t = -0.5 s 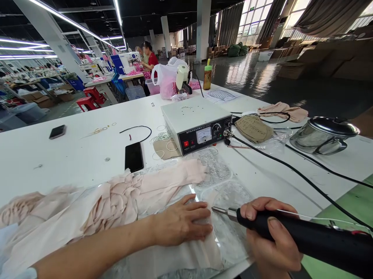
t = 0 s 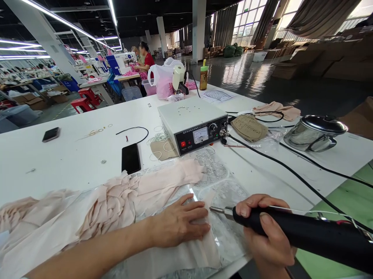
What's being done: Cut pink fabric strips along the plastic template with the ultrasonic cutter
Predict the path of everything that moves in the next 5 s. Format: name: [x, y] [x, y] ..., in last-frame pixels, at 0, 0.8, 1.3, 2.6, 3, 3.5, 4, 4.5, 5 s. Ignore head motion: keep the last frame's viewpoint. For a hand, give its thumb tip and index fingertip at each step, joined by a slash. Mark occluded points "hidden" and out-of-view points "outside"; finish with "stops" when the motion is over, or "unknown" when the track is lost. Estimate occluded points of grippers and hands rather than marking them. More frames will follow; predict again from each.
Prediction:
black handheld ultrasonic cutter: [300, 232] outside [323, 262] [315, 254] [312, 253] [311, 253] [319, 258] [316, 255] [302, 251]
left hand: [205, 237]/[208, 229] [205, 237]/[208, 230] [205, 236]/[207, 229] [205, 238]/[205, 232] [205, 239]/[205, 231] [204, 241]/[204, 233] [216, 238]/[213, 222] [215, 248]/[213, 212] [213, 244]/[214, 209]
right hand: [264, 213]/[265, 210] [299, 258]/[291, 253] [291, 237]/[285, 232] [280, 231]/[275, 226] [280, 232]/[275, 227] [278, 233]/[274, 227] [280, 233]/[276, 229] stops

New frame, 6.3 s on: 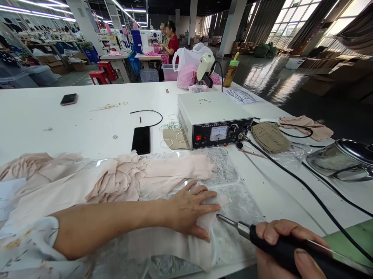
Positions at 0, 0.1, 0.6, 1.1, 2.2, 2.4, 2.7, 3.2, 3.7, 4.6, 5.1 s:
black handheld ultrasonic cutter: [297, 254] [296, 254] [294, 251] [291, 250] [297, 261] [298, 262] [301, 264] outside outside outside outside
left hand: [211, 240]/[219, 208] [210, 240]/[219, 209] [209, 240]/[218, 209] [209, 240]/[218, 209] [210, 240]/[219, 208] [211, 241]/[219, 208] [211, 242]/[219, 208] [212, 245]/[219, 207] [213, 248]/[218, 207] [216, 248]/[219, 208] [214, 241]/[219, 208]
right hand: [295, 245]/[294, 240] [295, 245]/[292, 239] [289, 240]/[289, 235] [285, 240]/[288, 239] [285, 247]/[285, 246] [286, 247]/[284, 245] [283, 248]/[283, 247] [296, 263]/[291, 257] [301, 269]/[295, 261] [297, 263]/[293, 254] [300, 261]/[293, 253]

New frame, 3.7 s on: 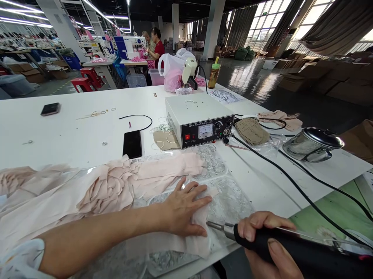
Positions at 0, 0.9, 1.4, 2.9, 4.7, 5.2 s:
black handheld ultrasonic cutter: [293, 247] [287, 241] [289, 240] outside hidden hidden
pale pink fabric strip: [168, 243] [168, 242] [169, 244] [173, 263] [133, 258] outside
left hand: [207, 238]/[210, 199] [210, 237]/[211, 200] [208, 231]/[211, 200] [198, 237]/[208, 206] [159, 245]/[160, 243] [46, 266]/[52, 265]
right hand: [273, 235]/[269, 230] [271, 231]/[268, 225] [272, 229]/[268, 224] [304, 252]/[302, 245] unknown

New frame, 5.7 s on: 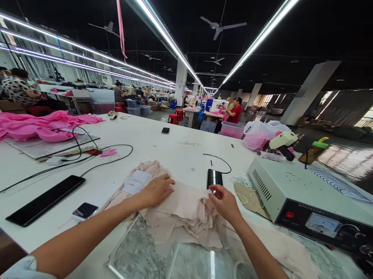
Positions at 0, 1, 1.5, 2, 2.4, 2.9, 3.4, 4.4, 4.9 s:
pale pink fabric strip: [274, 244] [273, 239] [261, 236] [279, 248] outside outside outside outside outside
left hand: [172, 191]/[174, 189] [247, 231]/[247, 223] [246, 230]/[245, 222] [264, 264]/[263, 268] outside outside outside outside outside
right hand: [207, 188]/[207, 185] outside unknown

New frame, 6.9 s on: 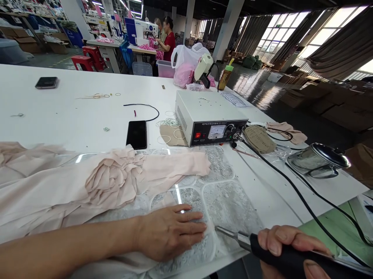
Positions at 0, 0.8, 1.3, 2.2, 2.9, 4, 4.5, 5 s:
black handheld ultrasonic cutter: hidden [290, 253] [299, 263] [286, 262] outside [331, 262] [354, 257] [335, 245]
pale pink fabric strip: [146, 260] [144, 260] [143, 260] [139, 261] [140, 263] [153, 244] [162, 231] [165, 227]
left hand: [193, 247]/[204, 240] [193, 247]/[203, 239] [192, 246]/[201, 239] [192, 245]/[198, 239] [191, 246]/[198, 240] [188, 229]/[192, 225] [188, 229]/[191, 225] [187, 229]/[188, 222]

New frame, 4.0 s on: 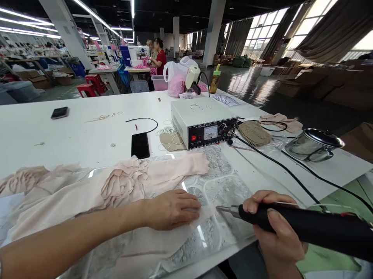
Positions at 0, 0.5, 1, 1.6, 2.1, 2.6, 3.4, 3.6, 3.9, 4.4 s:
black handheld ultrasonic cutter: [303, 225] [316, 216] [304, 211] [301, 207] [289, 207] [276, 218] [264, 217] [262, 218] [257, 220] [252, 224]
pale pink fabric strip: [163, 239] [170, 227] [173, 223] [175, 221] [173, 224] [172, 228] [169, 229] [167, 231] [167, 232] [168, 235]
left hand: [192, 222]/[197, 220] [193, 223]/[196, 220] [193, 224]/[194, 218] [192, 224]/[196, 216] [190, 223]/[189, 219] stops
right hand: [269, 208]/[268, 205] [271, 199]/[267, 196] [272, 197]/[267, 193] [268, 195]/[264, 190] [269, 197]/[265, 192] [267, 211]/[261, 205] [258, 211]/[256, 210] [257, 211]/[255, 209] [252, 214]/[249, 211] [247, 219]/[243, 214]

